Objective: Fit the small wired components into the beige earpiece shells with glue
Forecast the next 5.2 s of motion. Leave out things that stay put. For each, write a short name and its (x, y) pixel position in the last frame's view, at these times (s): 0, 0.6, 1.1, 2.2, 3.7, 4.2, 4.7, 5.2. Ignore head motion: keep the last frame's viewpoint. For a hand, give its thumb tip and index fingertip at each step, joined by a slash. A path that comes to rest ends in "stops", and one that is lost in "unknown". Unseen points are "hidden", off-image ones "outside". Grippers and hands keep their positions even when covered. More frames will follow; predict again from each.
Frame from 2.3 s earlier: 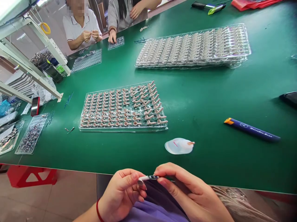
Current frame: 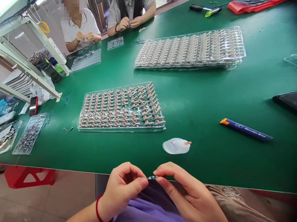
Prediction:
beige earpiece shell: hidden hidden hidden (143, 180) (146, 185) stops
small wired component: (152, 178) (154, 178) (156, 174) (156, 174) (150, 180) (151, 185) hidden hidden
left hand: (148, 179)/(144, 181) (135, 171)/(139, 176) (147, 184)/(144, 188) (143, 178)/(142, 177) (146, 180)/(142, 185) (150, 187)/(145, 187) (149, 189)/(148, 187) (149, 192)/(148, 187)
right hand: (158, 178)/(156, 181) (161, 176)/(159, 178) (163, 172)/(161, 175) (163, 176)/(161, 177) (152, 179)/(149, 184) (153, 185)/(150, 188) (154, 187)/(147, 187) (152, 185)/(147, 187)

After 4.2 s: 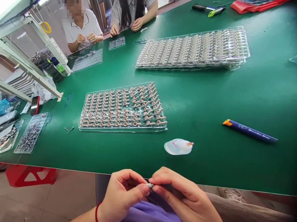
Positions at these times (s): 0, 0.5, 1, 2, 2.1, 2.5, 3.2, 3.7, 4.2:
beige earpiece shell: (149, 186) (149, 187) (147, 186) (130, 159) (130, 159) (130, 159) (130, 159) (135, 186) (139, 184)
translucent glue bottle: (178, 147) (178, 147) (178, 147) (162, 176) (163, 179) (163, 180) (163, 180) (169, 154) (170, 154)
left hand: (151, 188)/(146, 187) (150, 190)/(150, 188) (150, 192)/(150, 187) (126, 161)/(130, 161) (127, 161)/(130, 161) (127, 161)/(131, 161) (127, 161)/(130, 161) (135, 188)/(137, 186) (141, 183)/(144, 190)
right hand: (154, 185)/(151, 188) (155, 188)/(148, 188) (153, 185)/(148, 188) (160, 181)/(158, 167) (161, 183)/(157, 168) (162, 184)/(158, 169) (161, 186)/(160, 171) (164, 161)/(167, 148) (151, 185)/(145, 186)

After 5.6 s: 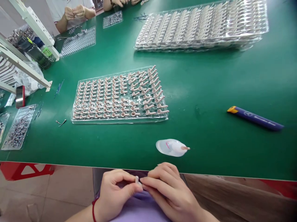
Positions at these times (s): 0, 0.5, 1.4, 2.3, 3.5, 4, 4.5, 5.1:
beige earpiece shell: (138, 181) (142, 181) (131, 97) hidden hidden hidden hidden hidden
translucent glue bottle: (171, 147) (171, 147) (171, 147) (171, 147) (182, 135) (183, 136) (175, 137) (175, 137)
beige earpiece shell: hidden hidden hidden (116, 101) (125, 131) (125, 131) (125, 131) (122, 138)
left hand: (142, 186)/(139, 184) (150, 188)/(142, 186) (130, 97)/(133, 96) (116, 101)/(117, 105) (127, 95)/(125, 101) (119, 93)/(116, 101) (53, 121)/(56, 122) (48, 136)/(52, 135)
right hand: (149, 180)/(142, 183) (149, 181)/(146, 186) (163, 170)/(159, 173) (177, 165)/(179, 163) (175, 141)/(183, 125) (175, 141)/(188, 124) (147, 151)/(133, 144) (129, 137)/(121, 136)

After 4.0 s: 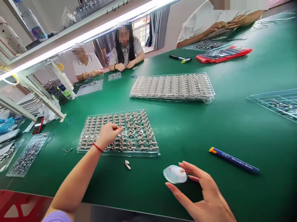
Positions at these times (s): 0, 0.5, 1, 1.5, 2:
translucent glue bottle: (175, 174) (169, 175) stops
beige earpiece shell: (128, 164) (128, 164) (125, 172) (123, 165) (124, 163)
left hand: (122, 129)/(120, 135) (67, 147)/(67, 148) (58, 161)/(61, 161) unknown
right hand: (172, 180)/(182, 163) (148, 189)/(134, 179) (131, 171)/(123, 169) (129, 166)/(124, 168) (132, 167)/(124, 168)

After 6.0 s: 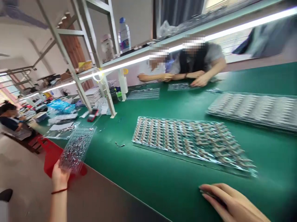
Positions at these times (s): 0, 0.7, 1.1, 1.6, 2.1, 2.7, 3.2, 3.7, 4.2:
beige earpiece shell: (202, 189) outside outside (210, 212) (201, 211) (201, 212) (210, 219) (208, 218) (207, 218)
clear tray of wired components: (77, 150) (183, 190) (203, 188) (216, 188) stops
left hand: (60, 159)/(63, 154) (146, 151)/(150, 154) (156, 142)/(154, 140) (216, 221)/(215, 214) (204, 214)/(210, 214) (201, 211)/(191, 207) outside/(207, 215) outside outside/(205, 210)
right hand: (201, 193)/(198, 191) outside outside (230, 221)/(220, 220) (193, 163)/(191, 156) outside outside outside outside

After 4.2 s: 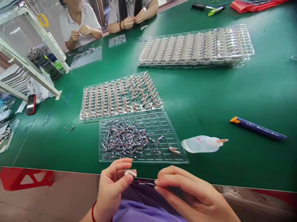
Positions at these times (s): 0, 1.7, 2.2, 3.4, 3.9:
beige earpiece shell: (131, 174) (141, 184) (146, 184) (149, 188) (151, 189)
small wired component: (147, 183) hidden (153, 186) (154, 188) (155, 189)
left hand: (134, 177)/(130, 167) (140, 183)/(141, 181) (145, 185)/(145, 185) (150, 185)/(145, 190) (151, 190)/(151, 193)

